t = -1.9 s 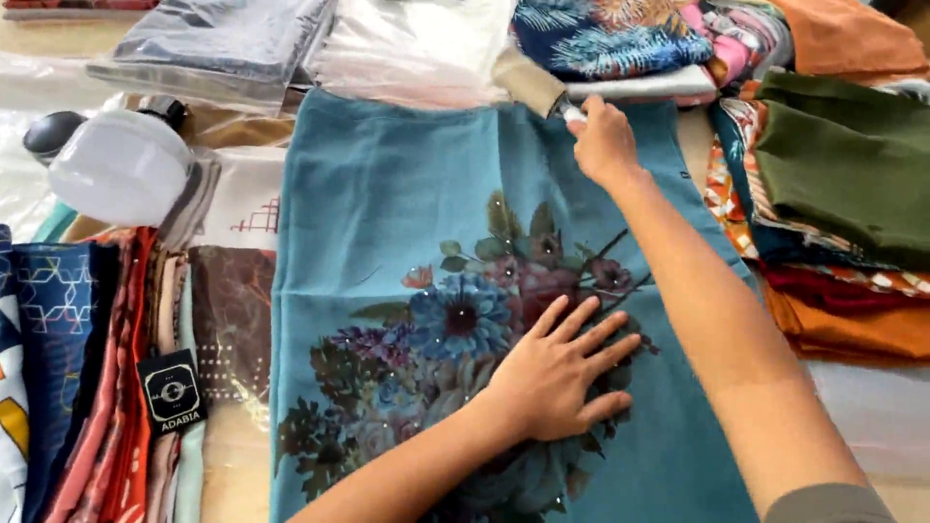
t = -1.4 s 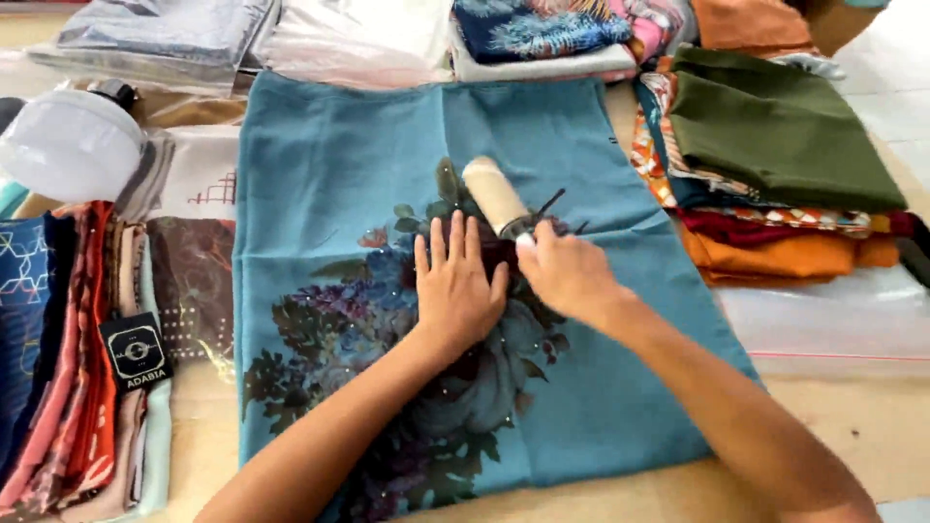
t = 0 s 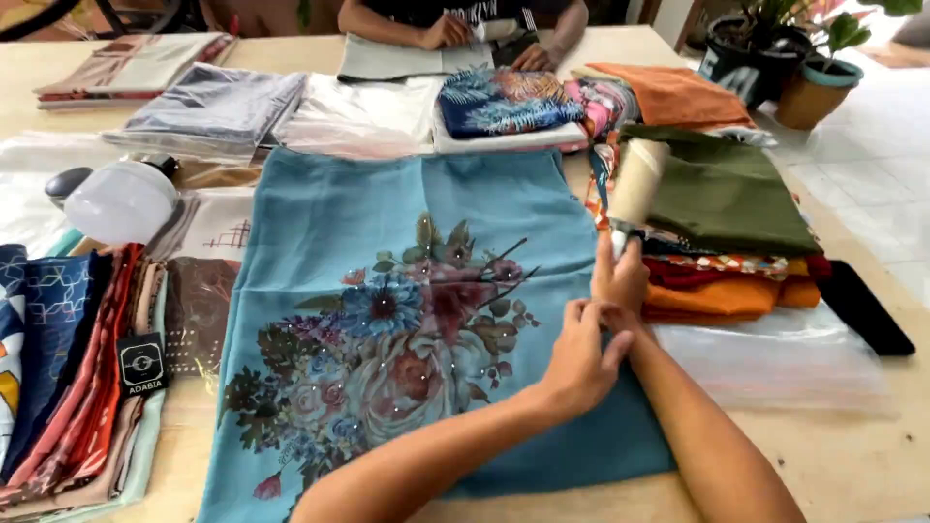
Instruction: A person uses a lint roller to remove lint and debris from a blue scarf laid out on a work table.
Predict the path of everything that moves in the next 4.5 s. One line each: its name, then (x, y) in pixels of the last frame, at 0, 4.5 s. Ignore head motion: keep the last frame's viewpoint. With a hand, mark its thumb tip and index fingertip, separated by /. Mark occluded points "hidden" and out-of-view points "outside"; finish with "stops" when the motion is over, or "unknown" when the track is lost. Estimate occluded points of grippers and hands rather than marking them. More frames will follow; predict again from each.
left hand: (623, 339)/(610, 316) outside

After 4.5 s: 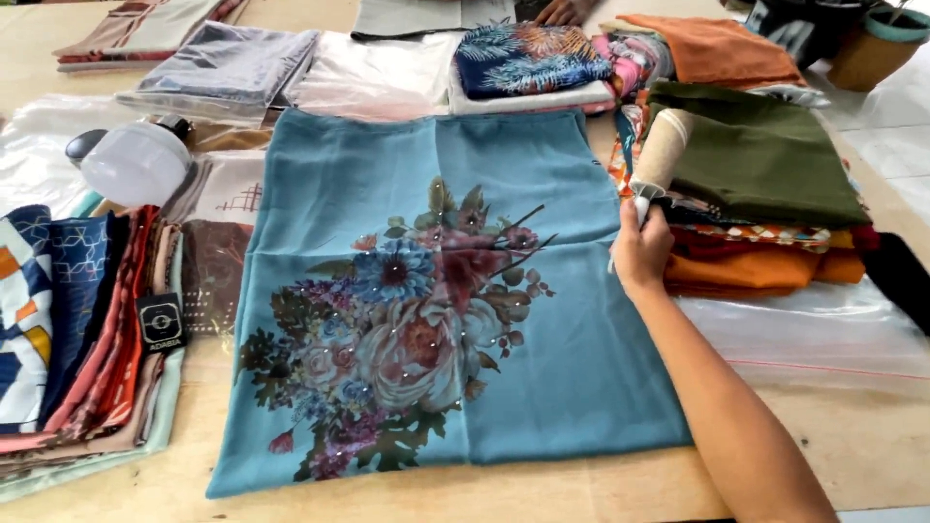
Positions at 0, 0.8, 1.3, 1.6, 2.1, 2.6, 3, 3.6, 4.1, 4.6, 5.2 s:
lint roller with white handle: (655, 166) (502, 235) (603, 197) (515, 227) (620, 197) (524, 225) (587, 207) (636, 204) (546, 220) (600, 201) (587, 202)
left hand: outside (438, 258)/(415, 279) (431, 252)/(413, 269) (448, 264)/(434, 267) (432, 250)/(408, 258) (418, 243)/(393, 255) (408, 240)/(381, 251) (400, 235)/(375, 248) stops
right hand: (628, 200)/(627, 216) (532, 260)/(546, 246) (611, 231)/(643, 240) (547, 253)/(576, 246) (619, 233)/(651, 255) (542, 259)/(573, 269) (590, 238)/(618, 261) (625, 233)/(656, 254) (559, 258)/(587, 266) (601, 230)/(631, 243) (590, 239)/(614, 246)

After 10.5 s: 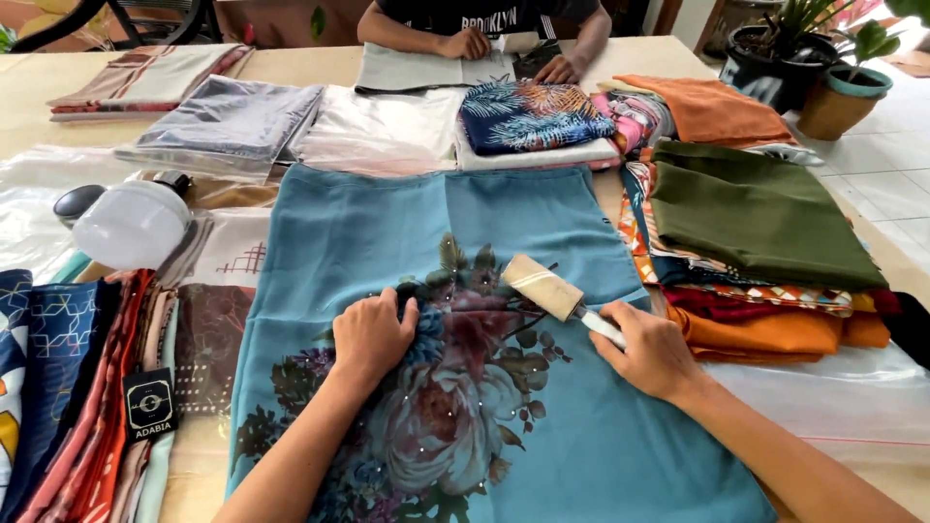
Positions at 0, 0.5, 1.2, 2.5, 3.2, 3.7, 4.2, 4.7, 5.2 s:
lint roller with white handle: (558, 296) (560, 293) (586, 259) (560, 302) (594, 256) (701, 205) stops
left hand: (412, 305)/(391, 319) (411, 304)/(391, 318) (410, 305)/(392, 317) (413, 302)/(390, 317) (418, 300)/(395, 318) (417, 303)/(391, 320) (413, 302)/(389, 321) (411, 301)/(387, 318) (459, 338)/(443, 350)
right hand: (591, 332)/(602, 316) (596, 329)/(599, 311) (617, 309)/(621, 288) (612, 335)/(611, 314) (628, 310)/(636, 290) (727, 246)/(737, 217) (716, 255)/(725, 226) (717, 254)/(723, 224) (712, 247)/(714, 223)

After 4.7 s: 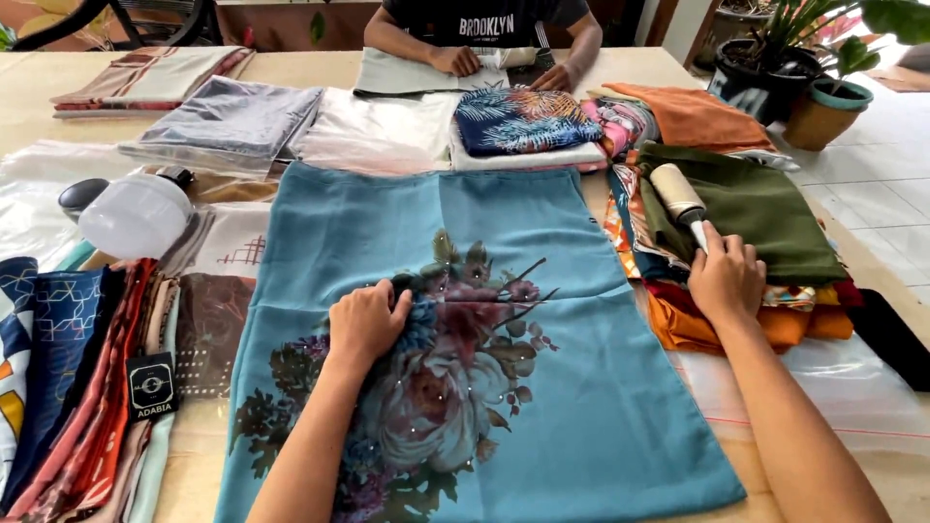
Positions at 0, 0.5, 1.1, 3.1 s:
left hand: (407, 294)/(384, 311) (453, 327)/(437, 338) outside/(478, 512) unknown
right hand: (700, 252)/(706, 224) (692, 243)/(694, 220) outside/(562, 472) (765, 454)/(730, 443)

